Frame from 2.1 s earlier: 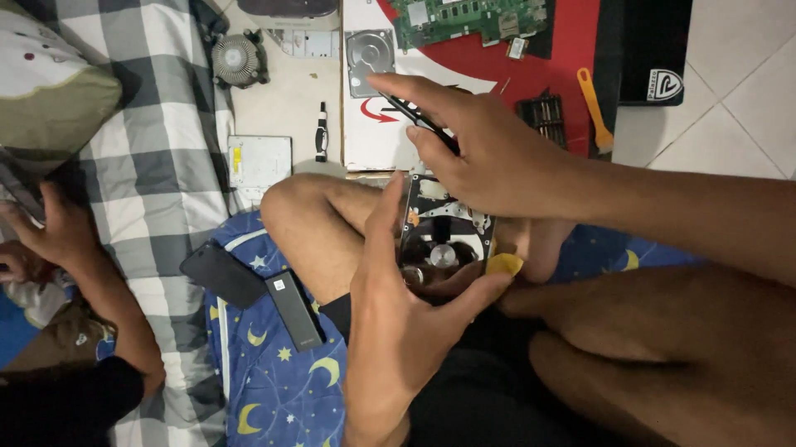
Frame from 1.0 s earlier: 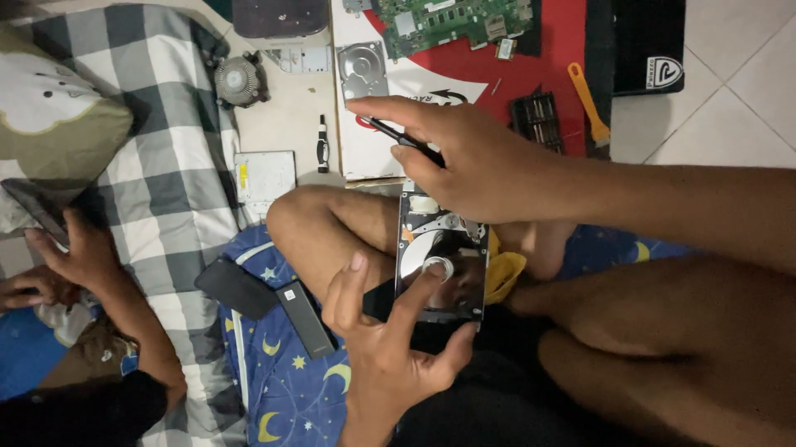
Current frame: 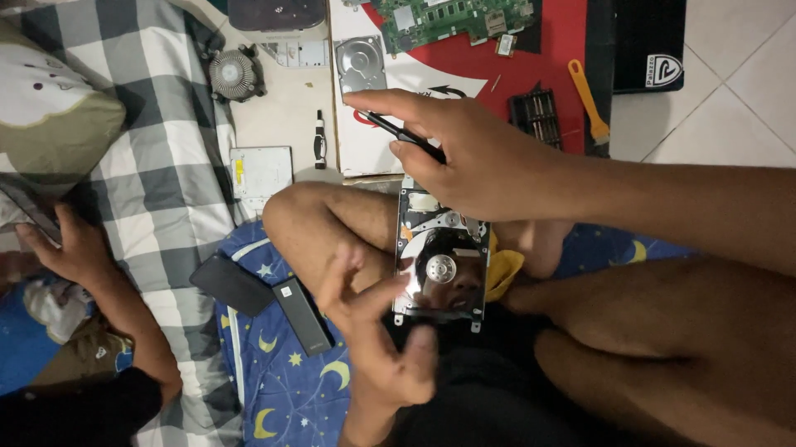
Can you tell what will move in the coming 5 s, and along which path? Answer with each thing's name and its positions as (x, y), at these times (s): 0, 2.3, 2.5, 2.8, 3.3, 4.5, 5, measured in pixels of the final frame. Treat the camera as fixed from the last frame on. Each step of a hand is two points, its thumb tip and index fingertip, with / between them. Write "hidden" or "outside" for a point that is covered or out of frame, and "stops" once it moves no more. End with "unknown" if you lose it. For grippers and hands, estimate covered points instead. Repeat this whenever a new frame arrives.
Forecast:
open hard drive with exposed platter: (442, 255) (438, 267) (438, 268) (428, 268) (424, 265) (424, 258) (465, 245)
left hand: (423, 325)/(407, 276) (437, 271)/(436, 216) (436, 272)/(433, 217) (430, 277)/(425, 215) (433, 277)/(423, 213) (414, 280)/(412, 206) (474, 259)/(448, 192)
right hand: (395, 149)/(347, 97) (492, 291)/(522, 363) (553, 408)/(540, 423) (509, 282)/(522, 324) (477, 326)/(474, 312) (483, 296)/(482, 307) unknown

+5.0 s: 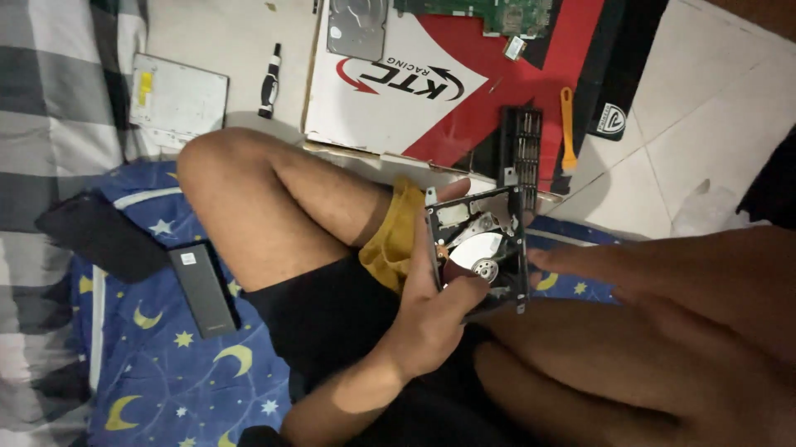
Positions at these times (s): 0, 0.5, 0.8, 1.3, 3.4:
open hard drive with exposed platter: (479, 252) (457, 244) (451, 245) (454, 244) (461, 245)
left hand: (489, 271)/(468, 188) (471, 264)/(450, 182) (469, 261)/(451, 186) (473, 265)/(449, 184) (470, 268)/(452, 180)

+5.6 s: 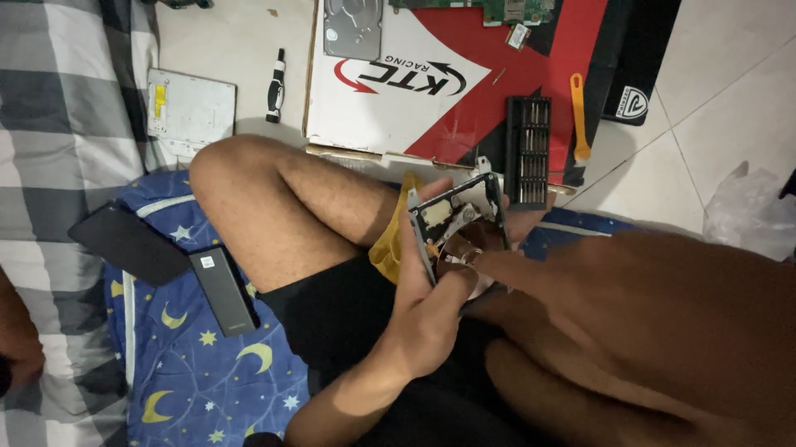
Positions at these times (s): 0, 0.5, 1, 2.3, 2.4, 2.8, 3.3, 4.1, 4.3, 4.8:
open hard drive with exposed platter: (460, 241) (459, 246) (453, 243) (427, 245) stops
left hand: (476, 263)/(452, 186) (479, 261)/(452, 191) (470, 266)/(440, 193) (449, 274)/(408, 195) (456, 268)/(408, 194) (442, 271)/(404, 197) (445, 274)/(400, 200) (446, 273)/(398, 202) (446, 274)/(401, 200) (455, 270)/(405, 200)

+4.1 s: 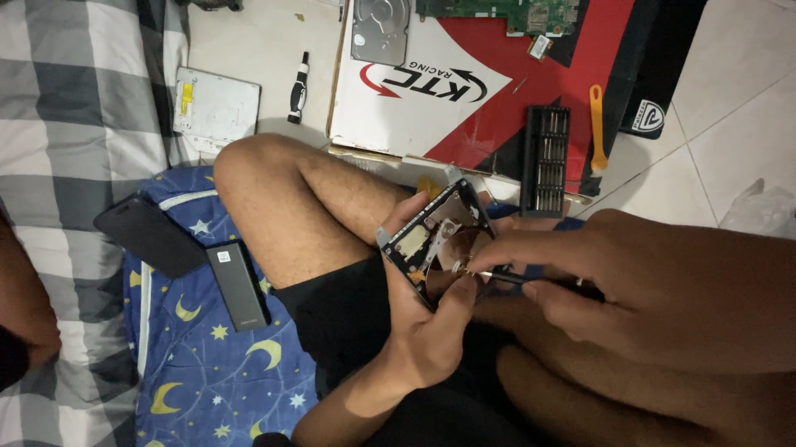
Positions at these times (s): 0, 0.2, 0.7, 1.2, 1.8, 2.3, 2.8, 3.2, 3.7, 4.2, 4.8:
open hard drive with exposed platter: (445, 246) (444, 245) (448, 245) (450, 246) (449, 246) (454, 257) (456, 261) (463, 265) (449, 267) (388, 226) (418, 119)
slim black precision screwdriver: (542, 284) (543, 285) (545, 287) (546, 284) (546, 287) (567, 286) (564, 269) (560, 252) (537, 210) (483, 121) (489, 52)
left hand: (469, 273)/(425, 201) (470, 274)/(429, 199) (478, 270)/(433, 199) (470, 278)/(436, 196) (482, 270)/(434, 199) (470, 294)/(440, 193) (469, 286)/(437, 199) (472, 284)/(439, 208) (459, 284)/(427, 208) (407, 232)/(392, 177) (424, 138)/(413, 104)
right hand: (532, 287)/(457, 275) (535, 289)/(454, 277) (528, 291)/(456, 285) (534, 287)/(465, 291) (531, 290)/(455, 280) (551, 288)/(474, 277) (545, 271)/(481, 246) (538, 257)/(469, 222) (532, 226)/(483, 198) (465, 127)/(476, 125) (457, 131)/(460, 108)

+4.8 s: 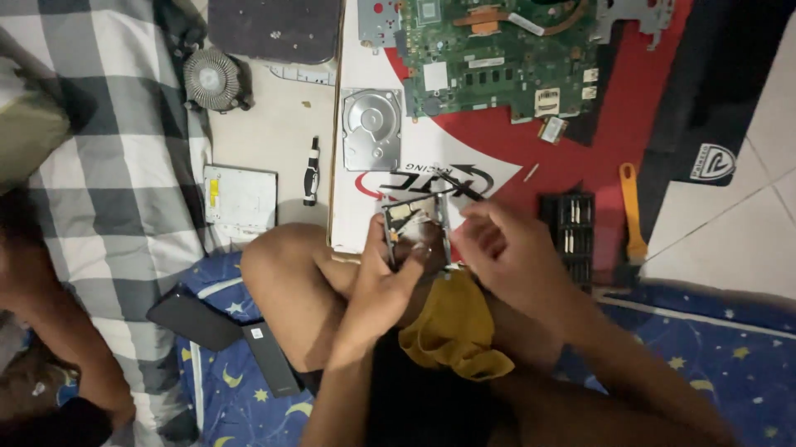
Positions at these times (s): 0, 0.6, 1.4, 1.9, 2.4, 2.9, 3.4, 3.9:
open hard drive with exposed platter: (417, 232) (444, 204) (435, 205) stops
left hand: (423, 253)/(411, 216) (436, 217)/(421, 188) (439, 219)/(399, 183) (412, 223)/(414, 205) (425, 237)/(427, 219) stops
right hand: (460, 240)/(462, 213) (466, 211)/(478, 180) (460, 216)/(466, 186) (449, 241)/(445, 211) (448, 240)/(447, 217) (448, 225)/(444, 212) (443, 217)/(443, 211) (438, 224)/(435, 210)

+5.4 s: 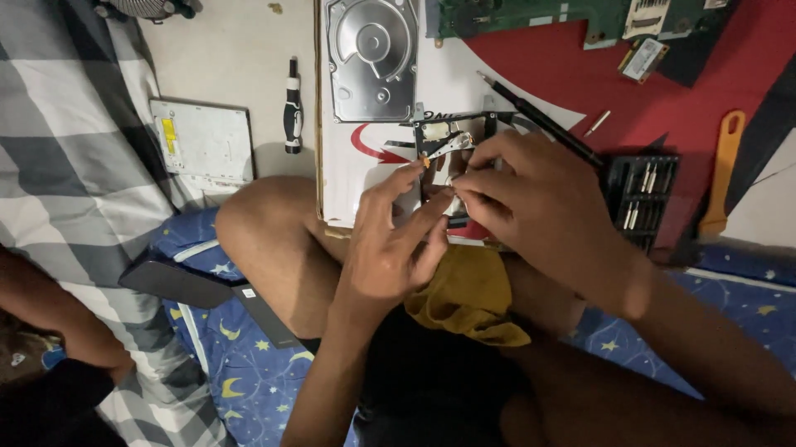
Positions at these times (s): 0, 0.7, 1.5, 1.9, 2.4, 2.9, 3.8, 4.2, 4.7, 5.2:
slim black precision screwdriver: (544, 122) (544, 122) (544, 122) (544, 122) (546, 121) (587, 125) (597, 151) (570, 144) stops
right hand: (464, 179)/(463, 188) (463, 189)/(467, 187) (466, 191)/(466, 182) (467, 194)/(466, 180) (535, 147)/(565, 119) (592, 132)/(609, 123) (616, 134)/(576, 140) (569, 130)/(549, 133) (564, 138)/(547, 138) (561, 138)/(544, 139)

